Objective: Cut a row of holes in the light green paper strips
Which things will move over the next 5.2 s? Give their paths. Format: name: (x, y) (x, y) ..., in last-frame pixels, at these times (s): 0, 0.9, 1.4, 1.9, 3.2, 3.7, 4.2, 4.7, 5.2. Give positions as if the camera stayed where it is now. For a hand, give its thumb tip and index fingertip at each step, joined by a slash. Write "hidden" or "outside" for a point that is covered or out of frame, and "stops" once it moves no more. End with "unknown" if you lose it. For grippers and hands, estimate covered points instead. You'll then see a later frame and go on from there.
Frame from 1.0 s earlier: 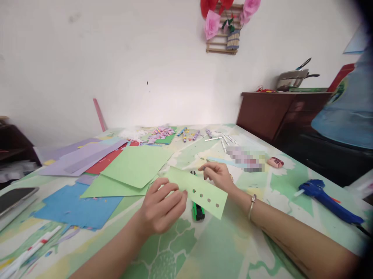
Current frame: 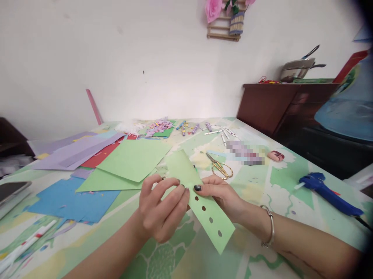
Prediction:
light green paper strip with holes: (198, 198) (199, 200) (203, 204) (202, 205) (188, 172) (186, 177) (184, 182) (185, 180) (186, 175)
left hand: (187, 197)/(188, 195) (185, 194)/(190, 195) (185, 197)/(191, 198) (184, 195)/(190, 197) (186, 175)/(185, 170) (189, 184)/(190, 168) (191, 190)/(192, 177) (194, 189)/(193, 177) (190, 180)/(189, 176)
right hand: (195, 189)/(197, 199) (199, 183)/(193, 187) (201, 186)/(195, 190) (203, 184)/(197, 190) (195, 178)/(195, 179) (194, 183)/(196, 184) (193, 187)/(194, 188) (195, 183)/(196, 185) (196, 180)/(196, 182)

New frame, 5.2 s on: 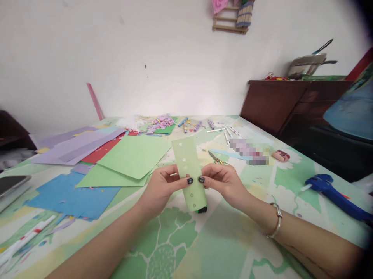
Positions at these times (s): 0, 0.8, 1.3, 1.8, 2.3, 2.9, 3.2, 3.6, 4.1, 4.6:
light green paper strip with holes: (189, 174) (187, 179) (186, 168) (182, 173) (180, 169) (178, 165) (179, 161) (180, 161) (182, 163) (185, 165)
gold scissors: (218, 159) (218, 159) (220, 164) (225, 164) (212, 165) (203, 177) stops
left hand: (193, 179)/(192, 174) (187, 167)/(185, 158) (190, 178)/(186, 159) (189, 177)/(184, 160) (186, 175)/(183, 163) (183, 179)/(185, 169) (181, 180)/(186, 170) (181, 182)/(186, 171) (186, 181)/(187, 170) (187, 185)/(189, 174)
right hand: (200, 179)/(199, 181) (208, 175)/(199, 176) (218, 164)/(219, 159) (225, 167)/(226, 156) (207, 174)/(208, 158) (205, 186)/(201, 172) (206, 182)/(201, 171) stops

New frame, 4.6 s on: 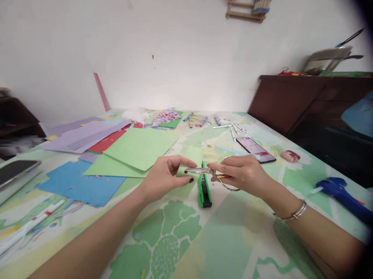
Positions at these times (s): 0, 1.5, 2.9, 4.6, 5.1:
light green paper strip with holes: (192, 159) (181, 147) (174, 160) (196, 180) (196, 180)
green utility knife: (204, 185) (204, 185) (229, 154) (215, 155) (214, 156)
gold scissors: (213, 173) (223, 155) (223, 158) stops
left hand: (193, 180)/(196, 168) (179, 155)/(179, 163) (178, 165)/(166, 174) unknown
right hand: (215, 178)/(209, 168) (232, 159)/(225, 150) (228, 145)/(230, 151) (203, 170)/(208, 161) (201, 174)/(201, 165)

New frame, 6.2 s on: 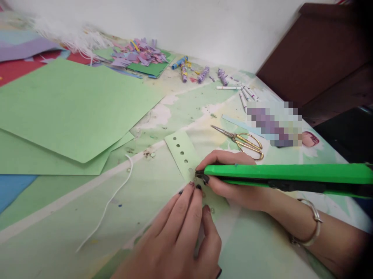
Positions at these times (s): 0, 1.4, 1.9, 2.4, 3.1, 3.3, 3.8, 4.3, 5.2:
light green paper strip with holes: (189, 168) (189, 166) (190, 168) (189, 171) (190, 175) (190, 176) (190, 175) (185, 177) (183, 182)
green utility knife: (283, 177) (289, 182) (289, 181) (291, 175) (286, 173) (288, 173) (291, 174) (282, 166) (290, 173)
left hand: (204, 247)/(207, 217) (212, 245)/(211, 215) (197, 207)/(197, 203) (170, 145)/(172, 133) (170, 159)/(176, 157) (169, 159)/(178, 160) (169, 160)/(178, 157) (175, 168)/(160, 170) (186, 166)/(172, 172)
right hand: (209, 178)/(198, 173) (210, 181)/(198, 176) (210, 180)/(198, 175) (213, 184)/(201, 180) (214, 180)/(202, 177) stops

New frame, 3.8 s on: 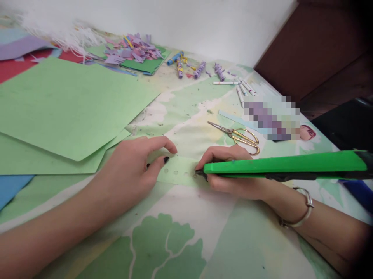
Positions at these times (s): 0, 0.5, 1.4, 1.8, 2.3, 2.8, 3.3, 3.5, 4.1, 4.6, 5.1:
light green paper strip with holes: (186, 171) (181, 173) (180, 178) (182, 194) (185, 195) (186, 195) (185, 195) (199, 196) (202, 195) (203, 198) (206, 195)
green utility knife: (283, 167) (275, 159) (282, 166) (284, 171) (279, 163) (279, 163) (282, 163) (282, 164) (269, 164) (262, 161) (266, 163)
left hand: (165, 157)/(174, 154) (170, 164)/(156, 167) (182, 163)/(168, 169) (181, 180)/(162, 194) (185, 169)/(170, 181) (182, 166)/(167, 176) (181, 167)/(166, 178) (183, 177)/(165, 195) (189, 156)/(179, 149) (185, 149)/(180, 155) (187, 155)/(180, 158)

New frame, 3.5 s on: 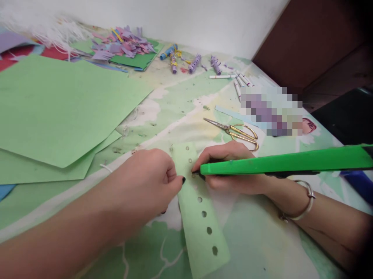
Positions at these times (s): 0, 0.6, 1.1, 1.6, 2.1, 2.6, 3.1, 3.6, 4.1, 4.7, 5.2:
light green paper strip with holes: (195, 198) (199, 196) (200, 199) (203, 196) (202, 197) (201, 197) (201, 199) (204, 195) (207, 189) stops
green utility knife: (283, 163) (269, 163) (261, 160) (265, 161) (268, 159) (263, 159) (263, 159) (259, 160) (262, 161) (266, 161) (263, 160)
left hand: (179, 178)/(160, 198) (184, 156)/(174, 149) (180, 149)/(175, 156) (182, 155)/(175, 158) (180, 155)/(176, 160) (193, 182)/(189, 147) (189, 180)/(190, 152) (188, 176)/(182, 153) (179, 154)/(175, 153) (179, 154)/(173, 156) (178, 156)/(170, 163)

